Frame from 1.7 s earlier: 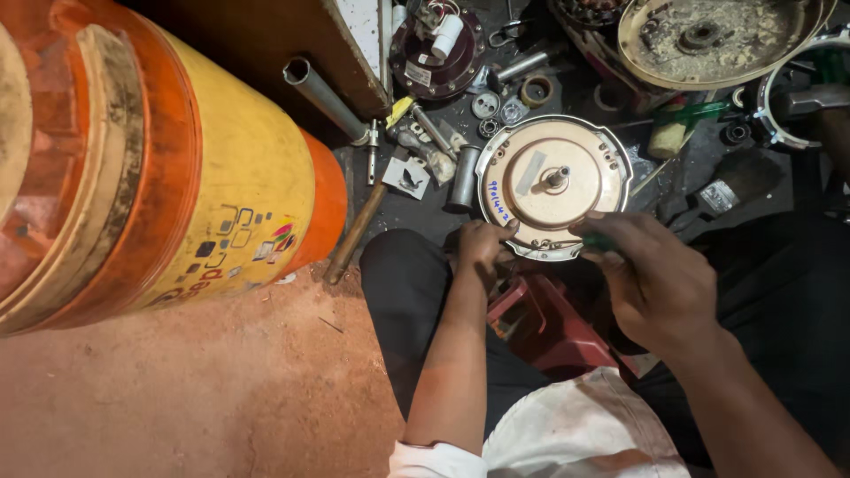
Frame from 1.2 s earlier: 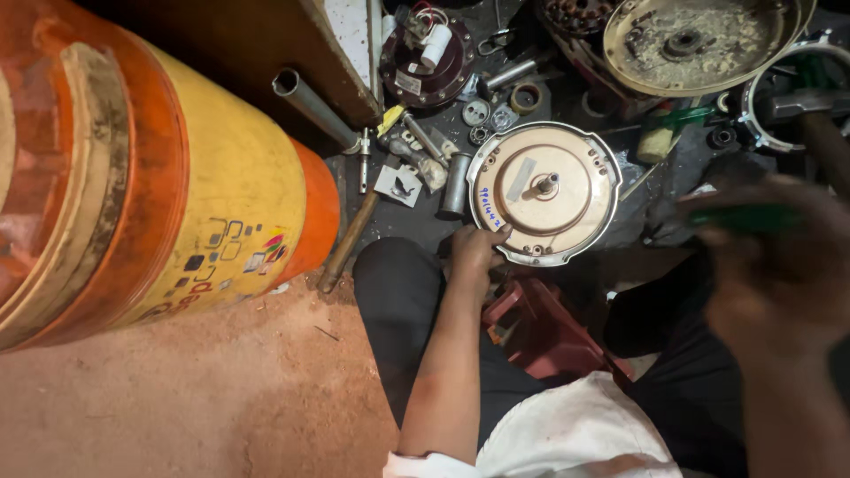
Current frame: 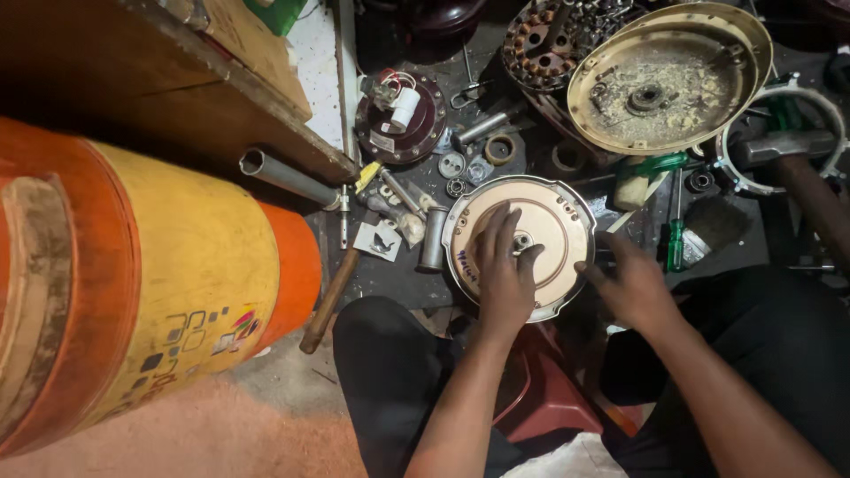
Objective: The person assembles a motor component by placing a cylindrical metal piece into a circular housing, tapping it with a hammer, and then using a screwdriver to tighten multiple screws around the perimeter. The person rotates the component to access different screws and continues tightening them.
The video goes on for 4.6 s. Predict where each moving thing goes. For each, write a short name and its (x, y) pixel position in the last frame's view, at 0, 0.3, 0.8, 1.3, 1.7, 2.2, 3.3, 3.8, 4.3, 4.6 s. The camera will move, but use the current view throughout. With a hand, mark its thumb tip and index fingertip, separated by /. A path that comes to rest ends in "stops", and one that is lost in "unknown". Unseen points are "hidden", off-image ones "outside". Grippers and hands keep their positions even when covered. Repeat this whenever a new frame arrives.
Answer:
round cream fan motor housing with chrome rim: (519, 247) (518, 249) (519, 248) (519, 250) (517, 249) (516, 249) (533, 258) (537, 259) stops
left hand: (534, 248)/(520, 220) (533, 248)/(523, 230) (532, 246)/(524, 228) (529, 248)/(529, 226) (534, 251)/(522, 220) (555, 255)/(478, 214) (493, 281)/(454, 258) (480, 295)/(477, 288) (469, 272)/(481, 282) (466, 272)/(481, 272)
right hand: (578, 267)/(598, 236) (575, 268)/(597, 235) (578, 269)/(598, 236) (576, 267)/(597, 233) (576, 269)/(594, 236) (574, 274)/(598, 235) (594, 255)/(599, 229) (595, 252)/(604, 221) (555, 312)/(560, 228) (532, 313)/(535, 223)

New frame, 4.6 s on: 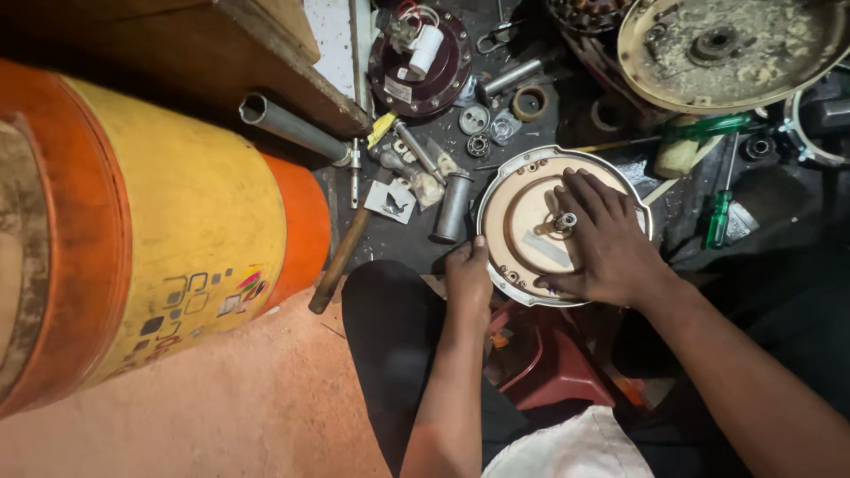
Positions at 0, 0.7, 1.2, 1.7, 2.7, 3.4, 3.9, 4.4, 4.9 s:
round cream fan motor housing with chrome rim: (563, 227) (563, 229) (560, 231) (556, 226) (550, 216) (553, 203) stops
long green-handled screwdriver: (724, 195) (724, 195) (724, 195) (724, 195) (759, 196) (721, 303) (661, 316) (583, 315) (575, 318)
left hand: (481, 236)/(496, 237) (475, 237)/(495, 236) (475, 236)/(494, 235) (491, 236)/(499, 241) (530, 272)/(536, 268) (537, 251)/(535, 247) (539, 251)/(538, 246) (535, 253)/(539, 253) (533, 252)/(535, 257)
right hand: (548, 283)/(559, 187) (537, 283)/(559, 200) (531, 281)/(560, 199) (567, 282)/(593, 190) (739, 213)/(772, 195) (796, 319)/(842, 308) (689, 316)/(753, 302) (582, 314)/(598, 298) (581, 326)/(580, 300)

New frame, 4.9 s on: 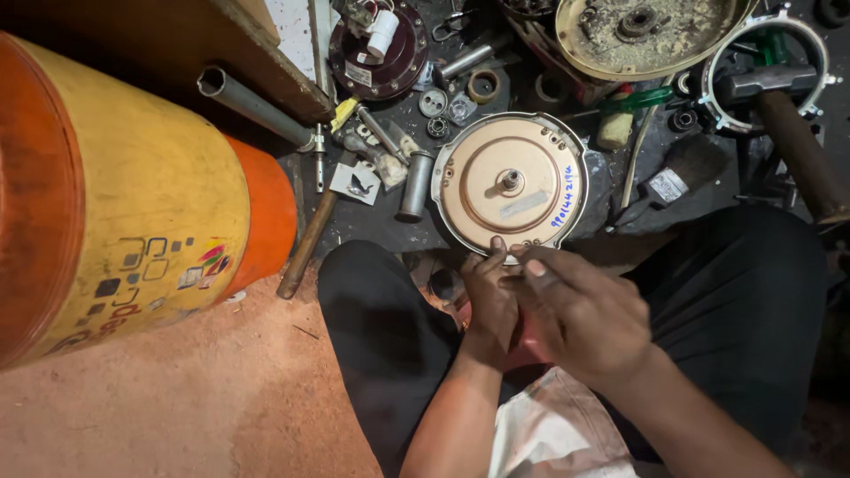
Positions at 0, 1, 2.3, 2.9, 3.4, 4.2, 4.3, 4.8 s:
round cream fan motor housing with chrome rim: (510, 187) (512, 188) (496, 198) (503, 198) (513, 190) stops
long green-handled screwdriver: (530, 270) (675, 246) (720, 157) stops
left hand: (497, 235)/(499, 240) (501, 239)/(500, 236) (481, 242)/(482, 233) (489, 246)/(490, 238) (498, 237)/(499, 233) (504, 232)/(502, 236) (505, 232)/(505, 235) (506, 229)/(507, 227)
right hand: (540, 287)/(537, 261) (686, 252)/(725, 236) (842, 127)/outside (799, 118)/(805, 103) (550, 253)/(537, 237) (539, 256)/(526, 238) stops

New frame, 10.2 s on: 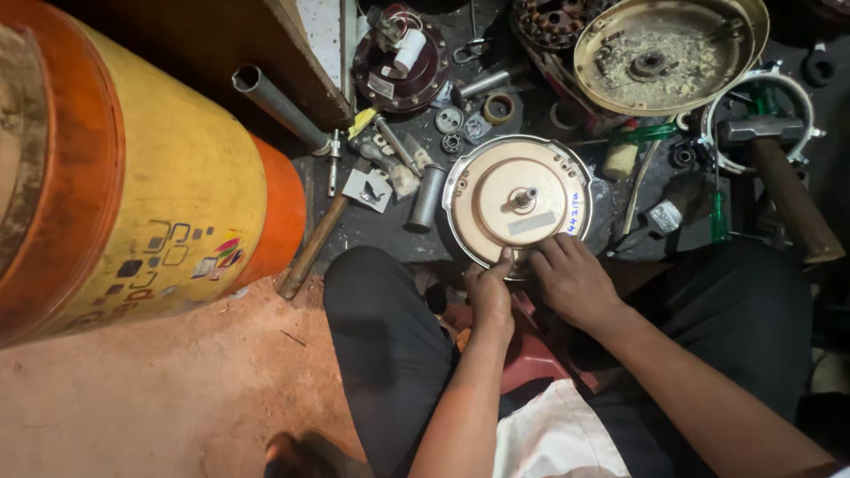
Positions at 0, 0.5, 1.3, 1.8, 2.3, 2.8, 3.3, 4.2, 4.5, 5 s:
long green-handled screwdriver: (717, 194) (717, 194) (717, 194) (717, 194) (717, 194) (717, 194) (715, 198) (739, 241) (743, 312) (643, 305)
left hand: (509, 250)/(509, 246) (508, 252)/(506, 249) (505, 251)/(502, 246) (507, 250)/(506, 249) (494, 252)/(510, 260) (502, 267)/(517, 266) (498, 267)/(497, 279) (492, 267)/(482, 277) stops
right hand: (539, 275)/(530, 255) (539, 283)/(520, 258) (528, 286)/(515, 255) (527, 292)/(516, 263) (529, 276)/(521, 253) (521, 279)/(513, 257) (700, 220)/(751, 169) (722, 268)/(741, 253) (747, 331)/(772, 321) (658, 317)/(698, 315)

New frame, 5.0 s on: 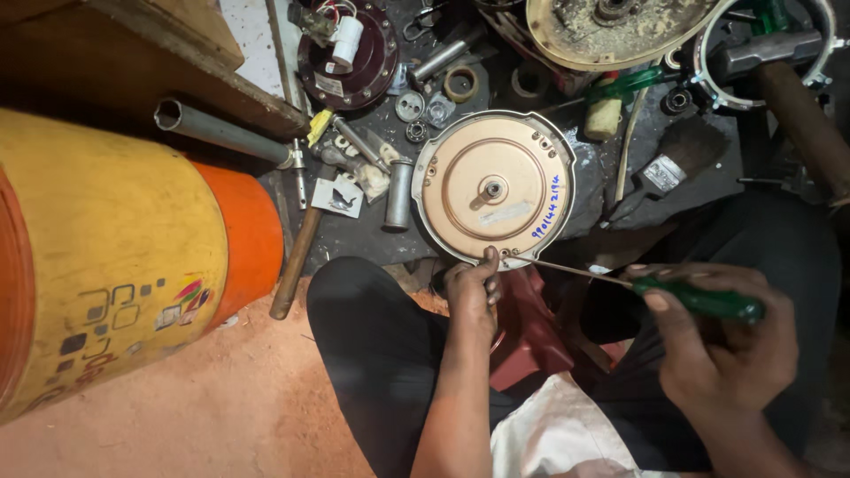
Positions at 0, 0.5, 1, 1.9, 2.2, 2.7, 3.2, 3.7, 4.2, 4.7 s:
long green-handled screwdriver: (637, 285) (551, 302) (470, 310) (677, 274) (604, 282) (596, 260) (614, 253) (731, 254) (667, 168) (664, 115)
left hand: (495, 248)/(480, 268) (490, 244)/(485, 260) (501, 241)/(508, 248) (494, 241)/(494, 247) (494, 240)/(494, 248) (497, 239)/(496, 251) (499, 241)/(502, 239) (489, 238)/(497, 246) (503, 283)/(516, 279) (512, 272)/(516, 271)
right hand: (659, 293)/(703, 287) (545, 318)/(561, 291) (475, 320)/(469, 289) (691, 277)/(727, 259) (617, 289)/(648, 272) (605, 258)/(625, 243) (626, 245)/(652, 239) (725, 266)/(733, 246) (664, 224)/(658, 179) (538, 291)/(524, 264)

